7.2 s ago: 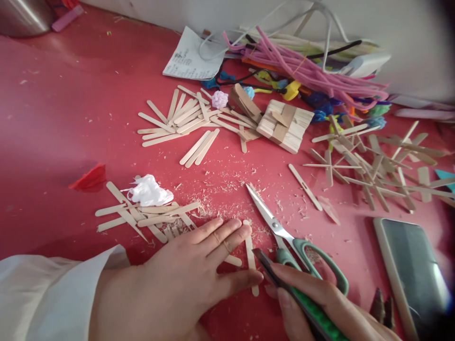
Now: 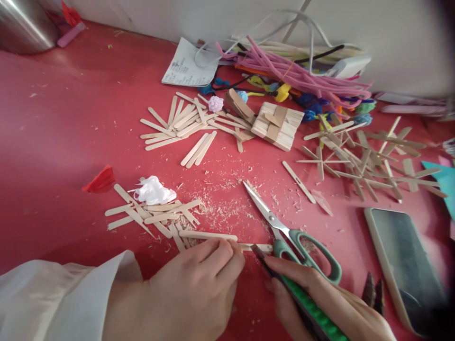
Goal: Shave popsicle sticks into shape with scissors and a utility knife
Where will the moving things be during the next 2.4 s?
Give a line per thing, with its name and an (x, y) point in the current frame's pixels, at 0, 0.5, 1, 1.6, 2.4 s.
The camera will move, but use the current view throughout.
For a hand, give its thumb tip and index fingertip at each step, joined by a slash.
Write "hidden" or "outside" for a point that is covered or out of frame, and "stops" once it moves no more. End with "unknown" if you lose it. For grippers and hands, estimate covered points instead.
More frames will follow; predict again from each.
plain wooden popsicle stick: (208, 236) (208, 236) (208, 224) stops
left hand: (232, 283)/(235, 266) (233, 286)/(234, 261) (245, 306)/(250, 255) (235, 336)/(251, 266) (232, 333)/(251, 264)

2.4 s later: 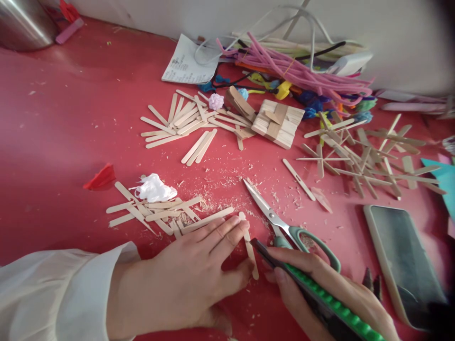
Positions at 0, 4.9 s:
left hand: (232, 327)/(251, 260) outside/(258, 257)

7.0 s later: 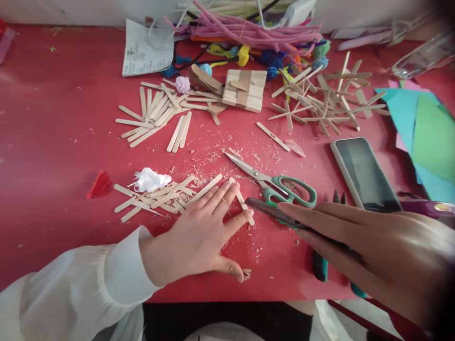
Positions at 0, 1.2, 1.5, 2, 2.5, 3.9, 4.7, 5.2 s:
green and black utility knife: (302, 226) (302, 221) (302, 220) (301, 228) (300, 228) (300, 223) (299, 213) (300, 221)

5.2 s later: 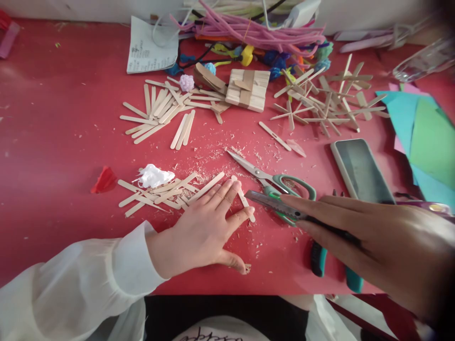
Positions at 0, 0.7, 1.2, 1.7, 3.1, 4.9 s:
green and black utility knife: (300, 217) (300, 217) (296, 213) (297, 208) (298, 216) (295, 207)
right hand: (310, 222)/(277, 200) (311, 224)/(278, 203) (298, 214)/(272, 206) (299, 214)/(280, 205) (308, 221)/(275, 199) (294, 211)/(278, 207)

